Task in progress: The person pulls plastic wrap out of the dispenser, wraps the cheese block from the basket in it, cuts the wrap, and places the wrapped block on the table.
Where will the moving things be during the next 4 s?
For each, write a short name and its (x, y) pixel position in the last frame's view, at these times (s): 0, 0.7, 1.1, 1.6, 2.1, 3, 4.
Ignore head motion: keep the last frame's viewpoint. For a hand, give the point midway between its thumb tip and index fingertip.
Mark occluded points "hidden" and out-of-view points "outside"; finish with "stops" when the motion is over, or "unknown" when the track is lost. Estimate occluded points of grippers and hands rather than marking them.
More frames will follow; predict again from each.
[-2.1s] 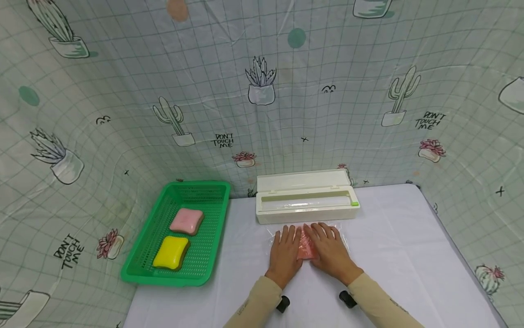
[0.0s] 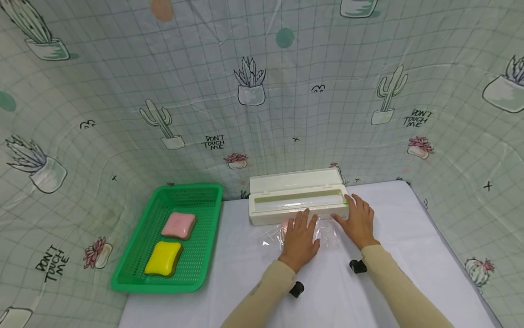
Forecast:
left hand: (318, 226) (321, 225) (320, 225) (321, 223) (330, 212) (343, 203) (345, 200)

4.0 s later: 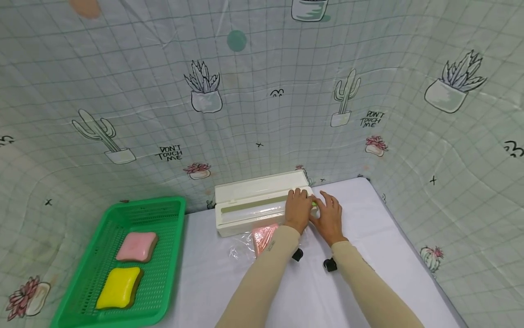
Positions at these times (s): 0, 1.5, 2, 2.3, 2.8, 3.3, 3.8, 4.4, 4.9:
green slide cutter of the wrap dispenser: (314, 204) (285, 210) (272, 212) (270, 213) (267, 214) (239, 218) (227, 222) (219, 223) (220, 222)
left hand: (312, 201) (283, 209) (273, 211) (271, 212) (267, 212) (241, 218) (229, 220) (222, 221) (225, 227)

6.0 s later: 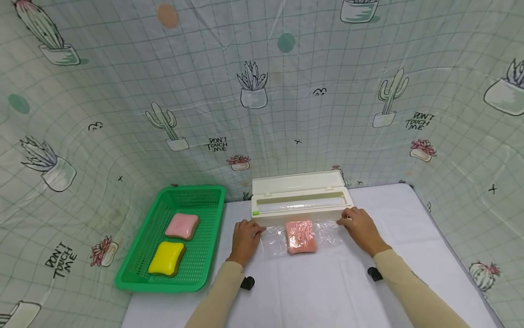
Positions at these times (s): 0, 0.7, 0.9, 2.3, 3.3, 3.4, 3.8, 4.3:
pink cheese block: (300, 236) (300, 236) (300, 235) (295, 247) (297, 244) (296, 245) (295, 246) (296, 250)
clear plastic wrap sheet: (301, 235) (302, 235) (302, 234) (294, 245) (299, 250) (299, 249) (294, 245) (295, 247)
left hand: (266, 228) (267, 234) (264, 232) (293, 243) (303, 262) (302, 264) (298, 263) (294, 249)
right hand: (341, 223) (341, 228) (344, 223) (304, 256) (318, 258) (318, 257) (312, 253) (308, 244)

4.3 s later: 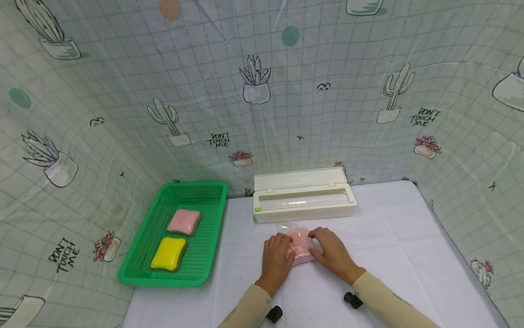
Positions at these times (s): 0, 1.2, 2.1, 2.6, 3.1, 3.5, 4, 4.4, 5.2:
pink cheese block: (299, 247) (297, 254) (300, 263) stops
clear plastic wrap sheet: (297, 243) (296, 249) (298, 255) (297, 258) (300, 264) stops
left hand: (296, 245) (295, 260) (286, 238) (288, 236) (292, 255) (295, 262) (295, 263) (296, 263) (303, 270)
right hand: (310, 241) (307, 259) (301, 233) (300, 235) (306, 253) (304, 261) (305, 263) (305, 263) (315, 252)

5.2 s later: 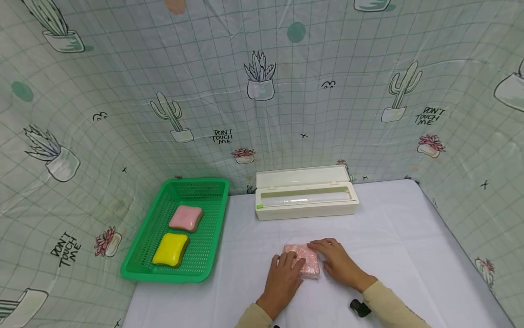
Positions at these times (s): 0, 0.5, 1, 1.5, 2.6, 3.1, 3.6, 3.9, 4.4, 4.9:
pink cheese block: (302, 261) (303, 259) (307, 256) (303, 251) (337, 244) (363, 241) (377, 241) (385, 242) stops
clear plastic wrap sheet: (302, 261) (303, 259) (307, 256) (303, 251) (337, 244) (363, 241) (377, 241) (385, 242) stops
left hand: (304, 268) (301, 261) (296, 249) (295, 247) (329, 245) (354, 242) (369, 241) (374, 241) (375, 240) (357, 236)
right hand: (317, 250) (315, 249) (317, 240) (312, 244) (345, 242) (373, 241) (388, 240) (395, 240) stops

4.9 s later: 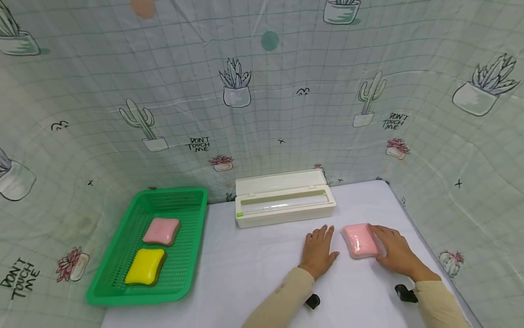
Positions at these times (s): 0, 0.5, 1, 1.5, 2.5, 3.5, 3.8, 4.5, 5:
left hand: (336, 237) (311, 228) (272, 214) (255, 211) (254, 210) (252, 206) (250, 205) (248, 206) (245, 200)
right hand: (372, 239) (355, 228) (334, 214) (319, 205) (318, 203) (318, 198) (318, 198) (320, 195) (322, 190)

